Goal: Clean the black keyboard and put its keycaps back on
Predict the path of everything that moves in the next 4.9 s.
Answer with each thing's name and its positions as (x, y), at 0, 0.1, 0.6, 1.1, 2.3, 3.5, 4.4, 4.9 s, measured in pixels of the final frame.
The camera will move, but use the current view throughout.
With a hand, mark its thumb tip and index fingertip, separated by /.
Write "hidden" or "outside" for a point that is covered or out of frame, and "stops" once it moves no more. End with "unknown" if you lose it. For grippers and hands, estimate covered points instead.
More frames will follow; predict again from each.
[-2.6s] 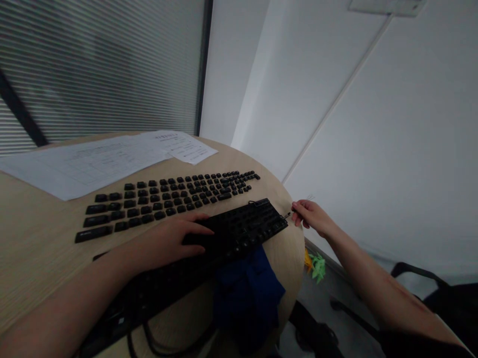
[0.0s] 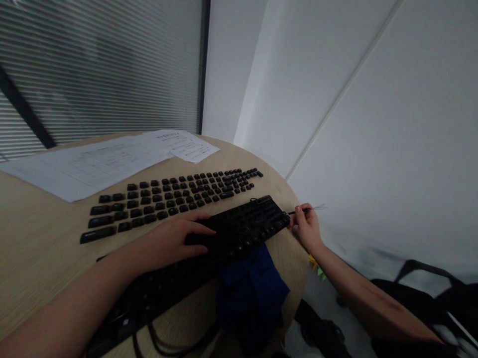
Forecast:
right hand: (296, 206)/(298, 211) (295, 204)/(298, 210) (293, 201)/(296, 208) (295, 200)/(296, 209) (290, 204)/(293, 210) (288, 207)/(291, 212) (284, 211)/(286, 217) unknown

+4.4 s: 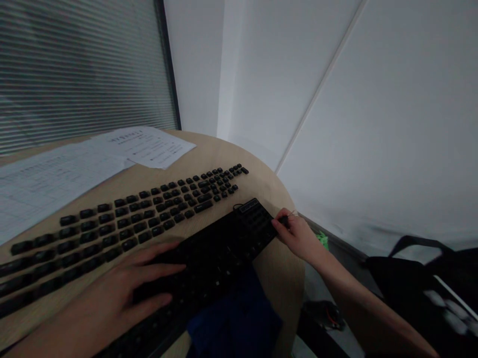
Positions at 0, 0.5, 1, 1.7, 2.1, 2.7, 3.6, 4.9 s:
wire keycap puller: (285, 220) hidden hidden (239, 221) (188, 254) (204, 248) (205, 268) hidden
long black keycap: (270, 227) hidden hidden (209, 242) (141, 300) (152, 275) (169, 290) (239, 189)
left hand: (165, 291)/(184, 270) (168, 291)/(184, 271) (168, 291)/(185, 271) (158, 292)/(169, 243) (164, 301)/(165, 263) (162, 283)/(162, 253) (164, 294)/(172, 255) (149, 278)/(165, 238)

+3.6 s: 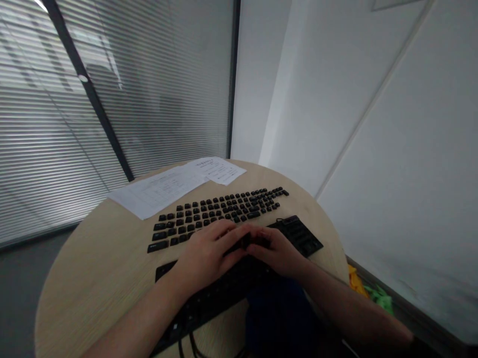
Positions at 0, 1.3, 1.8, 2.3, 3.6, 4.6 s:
wire keycap puller: (266, 242) hidden hidden hidden (177, 315) (185, 325)
long black keycap: (252, 240) (284, 203) (282, 204) (286, 210) stops
left hand: (243, 248)/(250, 225) (229, 243)/(238, 221) (227, 242)/(237, 223) (227, 240)/(237, 222) (144, 356)/(160, 338) outside/(161, 353)
right hand: (247, 245)/(251, 248) (284, 208)/(290, 208) (286, 208)/(290, 208) (289, 205)/(293, 204) (162, 310)/(177, 310) (167, 355)/(175, 354)

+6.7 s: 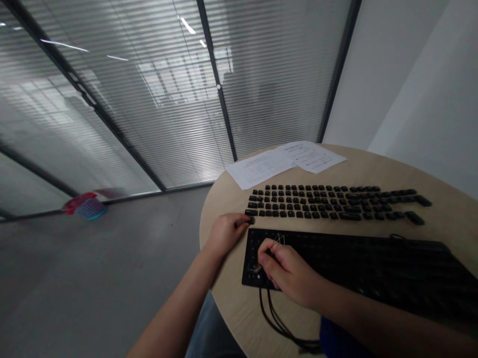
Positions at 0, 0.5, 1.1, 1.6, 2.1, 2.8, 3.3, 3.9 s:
wire keycap puller: (269, 254) (268, 255) (277, 256) (287, 266) (283, 285) (283, 276) (293, 263) (288, 264)
small black keycap: hidden hidden (258, 280) (258, 280) (258, 280) (261, 280) (250, 268) (261, 217)
left hand: (246, 225)/(251, 221) (246, 224)/(250, 220) (253, 278)/(257, 271) (259, 286)/(262, 277) (258, 285)/(263, 279) (258, 284)/(262, 278) (250, 274)/(254, 269) (256, 221)/(259, 217)
right hand: (255, 257)/(260, 267) (256, 258)/(260, 268) (264, 256)/(270, 267) (271, 272)/(278, 281) (264, 292)/(274, 297) (270, 282)/(274, 288) (276, 267)/(279, 276) (273, 270)/(277, 277)

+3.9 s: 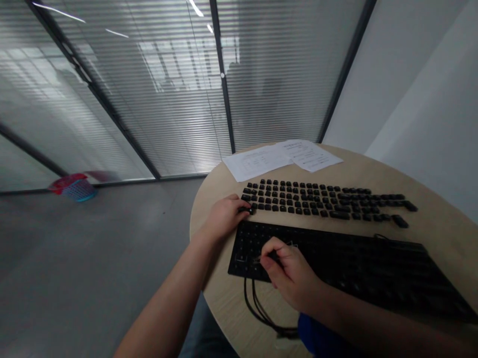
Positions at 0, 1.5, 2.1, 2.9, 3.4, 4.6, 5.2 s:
wire keycap puller: (273, 256) (278, 253) (276, 271) (276, 271) (278, 267) (279, 261) (279, 261)
small black keycap: hidden (256, 275) (256, 275) (258, 275) (257, 272) (262, 213) (261, 213)
left hand: (247, 213)/(251, 210) (248, 258)/(257, 259) (259, 280)/(260, 271) (257, 277)/(259, 271) (256, 273)/(258, 267) (258, 215)/(259, 210) (258, 215)/(260, 207)
right hand: (259, 260)/(262, 267) (266, 251)/(271, 261) (261, 277)/(266, 284) (263, 273)/(264, 279) (264, 270)/(267, 274) (264, 265)/(265, 270) (264, 265)/(266, 270)

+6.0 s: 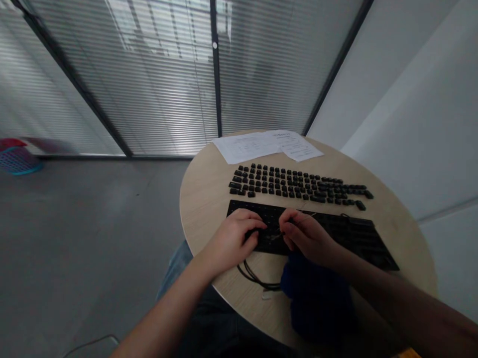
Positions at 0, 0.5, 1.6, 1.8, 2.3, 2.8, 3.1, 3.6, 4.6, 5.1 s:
wire keycap puller: (290, 225) (321, 211) (309, 226) (304, 230) (299, 243) (302, 241) (302, 241) (301, 239) (306, 232) (327, 227)
black spacebar keycap: (281, 246) (281, 246) (281, 246) (281, 246) (281, 246) (281, 246) (281, 246) (281, 246) (283, 239) (287, 229)
left hand: (255, 232)/(267, 229) (271, 244)/(275, 243) (298, 273)/(300, 261) (270, 239)/(272, 234) (268, 249)/(270, 241) (270, 248)/(271, 241) (270, 248)/(271, 241) (269, 248)/(270, 240) (273, 246)/(275, 237) (262, 230)/(268, 222)
right hand: (281, 223)/(283, 233) (319, 209)/(313, 218) (297, 227)/(295, 236) (290, 233)/(291, 240) (286, 247)/(289, 250) (290, 243)/(292, 248) (290, 241)/(292, 247) (289, 240)/(292, 248) (294, 234)/(296, 243) (314, 230)/(310, 236)

